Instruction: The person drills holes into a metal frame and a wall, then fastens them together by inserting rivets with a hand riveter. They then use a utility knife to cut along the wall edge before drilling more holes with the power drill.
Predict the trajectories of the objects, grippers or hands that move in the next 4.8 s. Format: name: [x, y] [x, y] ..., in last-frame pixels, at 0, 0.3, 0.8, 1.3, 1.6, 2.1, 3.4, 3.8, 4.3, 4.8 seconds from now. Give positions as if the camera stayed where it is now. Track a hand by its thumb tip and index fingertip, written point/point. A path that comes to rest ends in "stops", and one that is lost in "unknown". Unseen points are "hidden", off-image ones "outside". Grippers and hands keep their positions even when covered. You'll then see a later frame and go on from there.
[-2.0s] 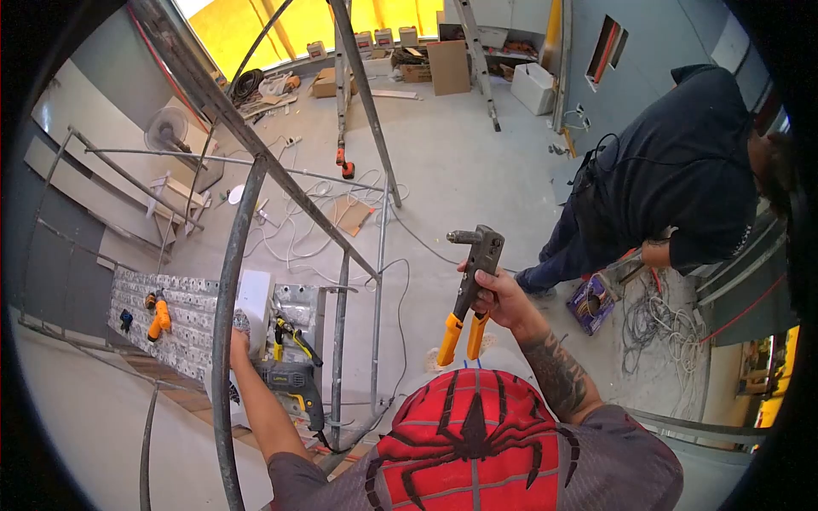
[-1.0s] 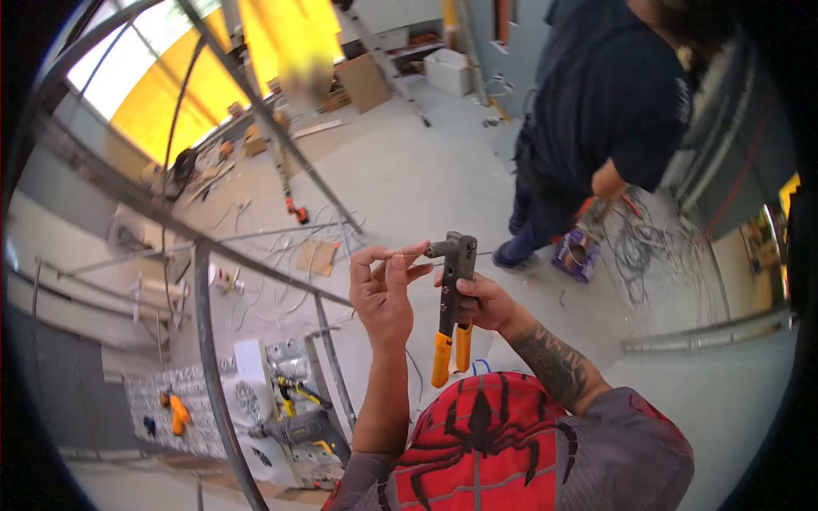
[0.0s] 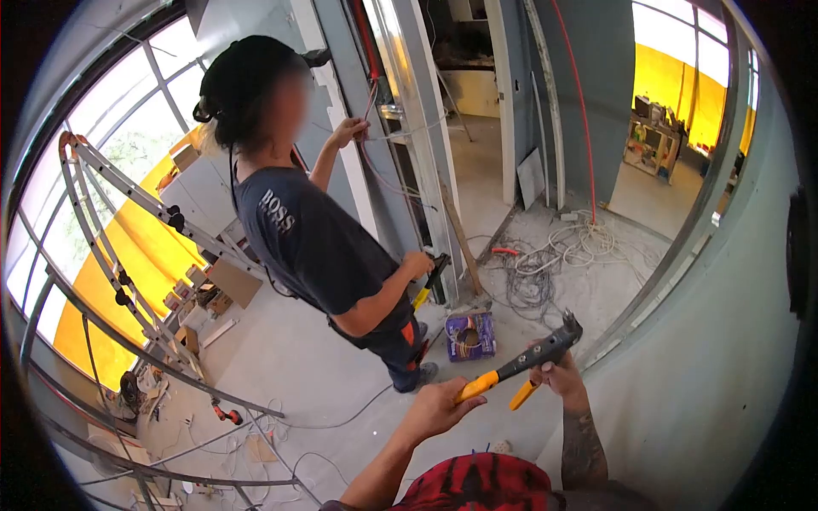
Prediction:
hand riveter with yellow handles: [527, 362] [599, 305] [653, 313] [696, 261] [754, 143] hidden hidden hidden hidden hidden
small metal rivet: hidden hidden [674, 280] [712, 223] hidden hidden hidden hidden hidden hidden
left hand: [482, 400]/[466, 392] [564, 343]/[556, 343] [622, 331]/[635, 305] [669, 293]/[678, 251] [736, 198]/[730, 144] unknown
right hand: [542, 369]/[530, 347] [619, 309]/[590, 287] [654, 306]/[661, 304] [697, 246]/[703, 243] [756, 130]/[763, 132] unknown

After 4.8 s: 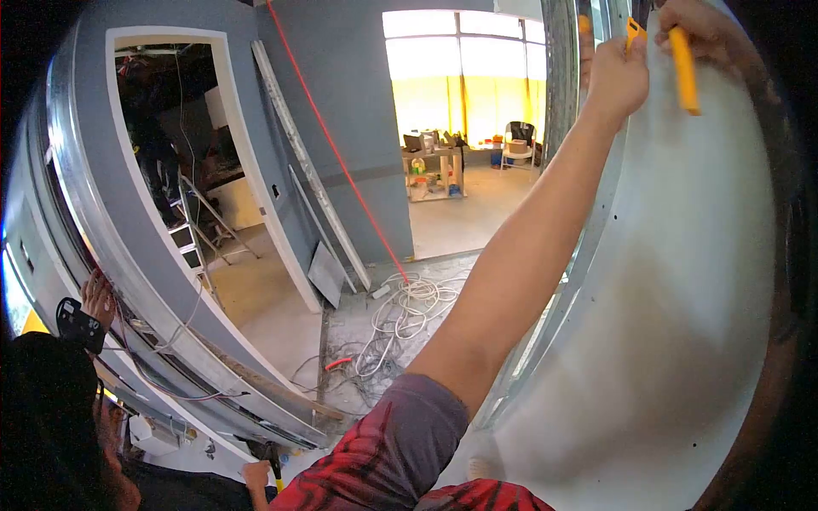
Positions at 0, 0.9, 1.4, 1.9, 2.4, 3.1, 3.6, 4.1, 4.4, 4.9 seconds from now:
hand riveter with yellow handles: [665, 38] [655, 55] [650, 50] [675, 57] [660, 37] [635, 27] [647, 44] [660, 95] [496, 326] [440, 412]
left hand: [646, 42]/[649, 63] [646, 43]/[637, 51] [671, 73]/[642, 57] [646, 50]/[641, 60] [639, 45]/[632, 58] [632, 48]/[626, 54] [672, 79]/[638, 65] [656, 159]/[647, 147] [548, 364]/[554, 359] [460, 462]/[461, 459]
right hand: [640, 12]/[656, 27] [644, 12]/[649, 25] outside/[626, 13] [646, 19]/[651, 36] outside/[631, 3] [672, 6]/[677, 21] outside/[618, 0] [629, 58]/[643, 84] [528, 327]/[529, 313] [459, 424]/[459, 418]

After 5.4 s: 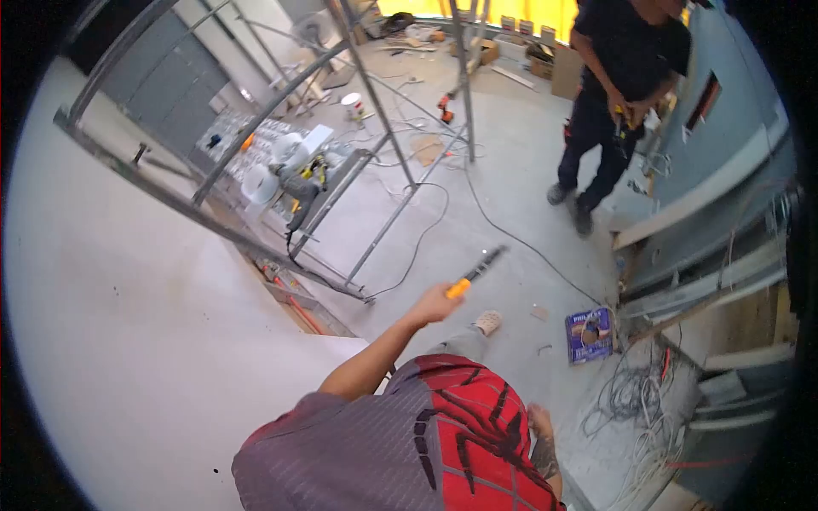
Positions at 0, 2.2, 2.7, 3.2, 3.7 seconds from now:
gray corded power drill: [300, 192] hidden [474, 274] [548, 399] [592, 419]
left hand: [461, 303]/[456, 297] [380, 171]/[374, 161] [468, 264]/[474, 260] [538, 392]/[546, 381] [586, 419]/[589, 409]
right hand: [527, 406]/[525, 405] [461, 351]/[460, 355] [488, 370]/[486, 369] outside/[548, 508] outside

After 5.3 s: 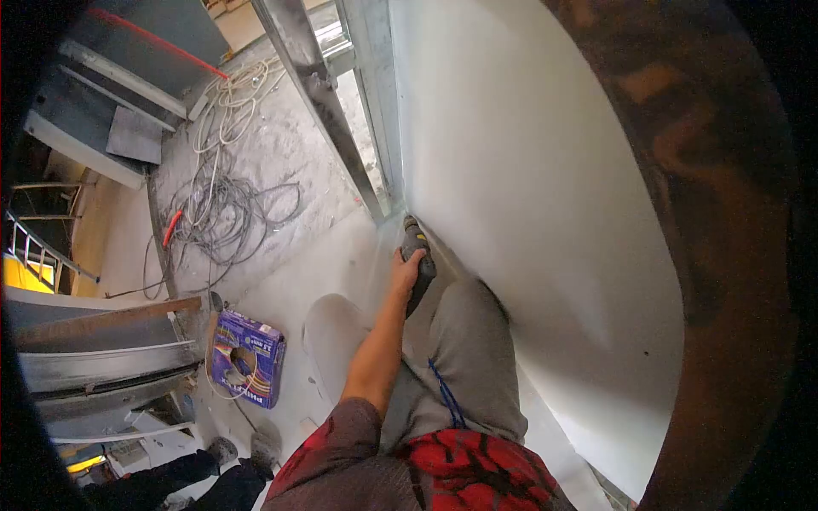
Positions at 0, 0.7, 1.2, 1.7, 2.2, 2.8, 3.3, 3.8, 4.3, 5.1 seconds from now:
gray corded power drill: hidden hidden [412, 252] [408, 249] [401, 280] [419, 314] [509, 268] [463, 210] [463, 197] [454, 199]

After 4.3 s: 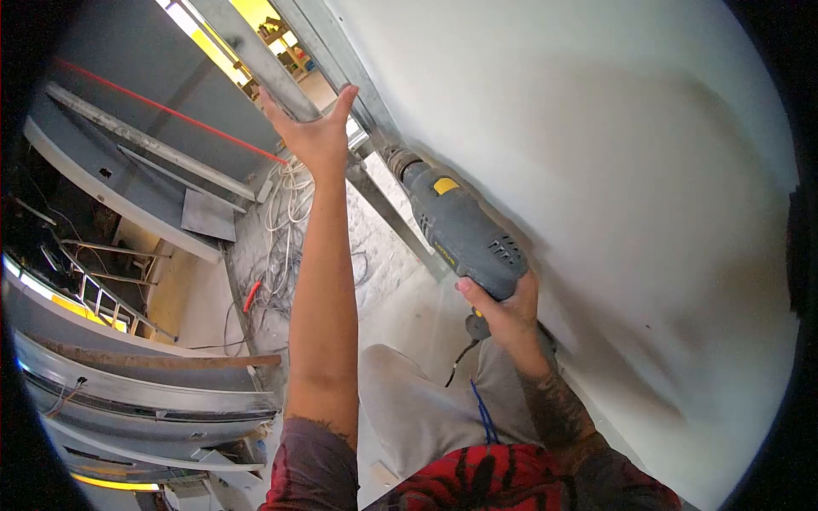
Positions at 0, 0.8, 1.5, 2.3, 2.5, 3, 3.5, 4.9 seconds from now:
gray corded power drill: [460, 227] [443, 228] [437, 214] [442, 213] [447, 218] [471, 222] [460, 222] [459, 221]
right hand: [460, 285]/[486, 238] [450, 283]/[482, 216] [439, 266]/[471, 206] [442, 269]/[473, 220] [447, 267]/[477, 215] [469, 280]/[504, 224] [461, 273]/[496, 216] [460, 270]/[493, 212]

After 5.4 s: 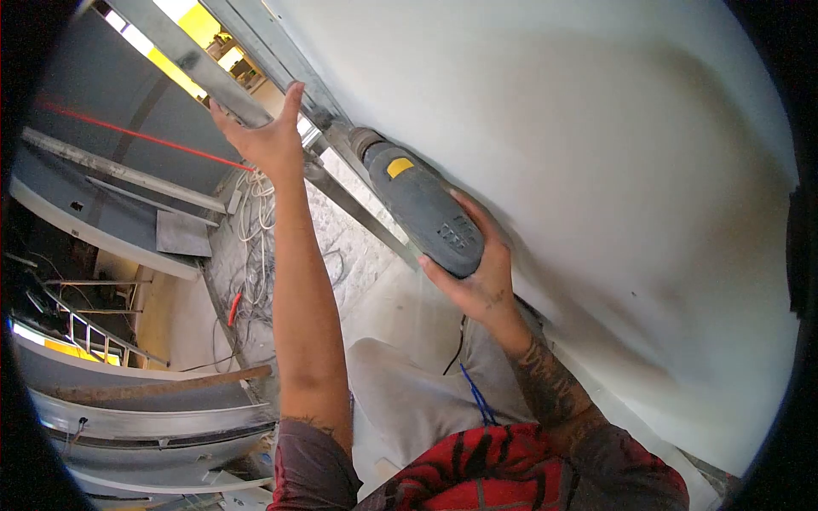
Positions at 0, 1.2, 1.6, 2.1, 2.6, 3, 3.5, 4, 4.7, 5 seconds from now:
gray corded power drill: [421, 204] [413, 202] [402, 201] [410, 219] [409, 224] [405, 224] [403, 225] [407, 223] [405, 209] [405, 216]
right hand: [427, 260]/[454, 196] [420, 261]/[446, 191] [406, 255]/[439, 188] [417, 279]/[454, 206] [414, 282]/[448, 210] [412, 284]/[443, 213] [408, 287]/[439, 216] [411, 284]/[446, 213] [409, 260]/[440, 195] [406, 269]/[435, 203]

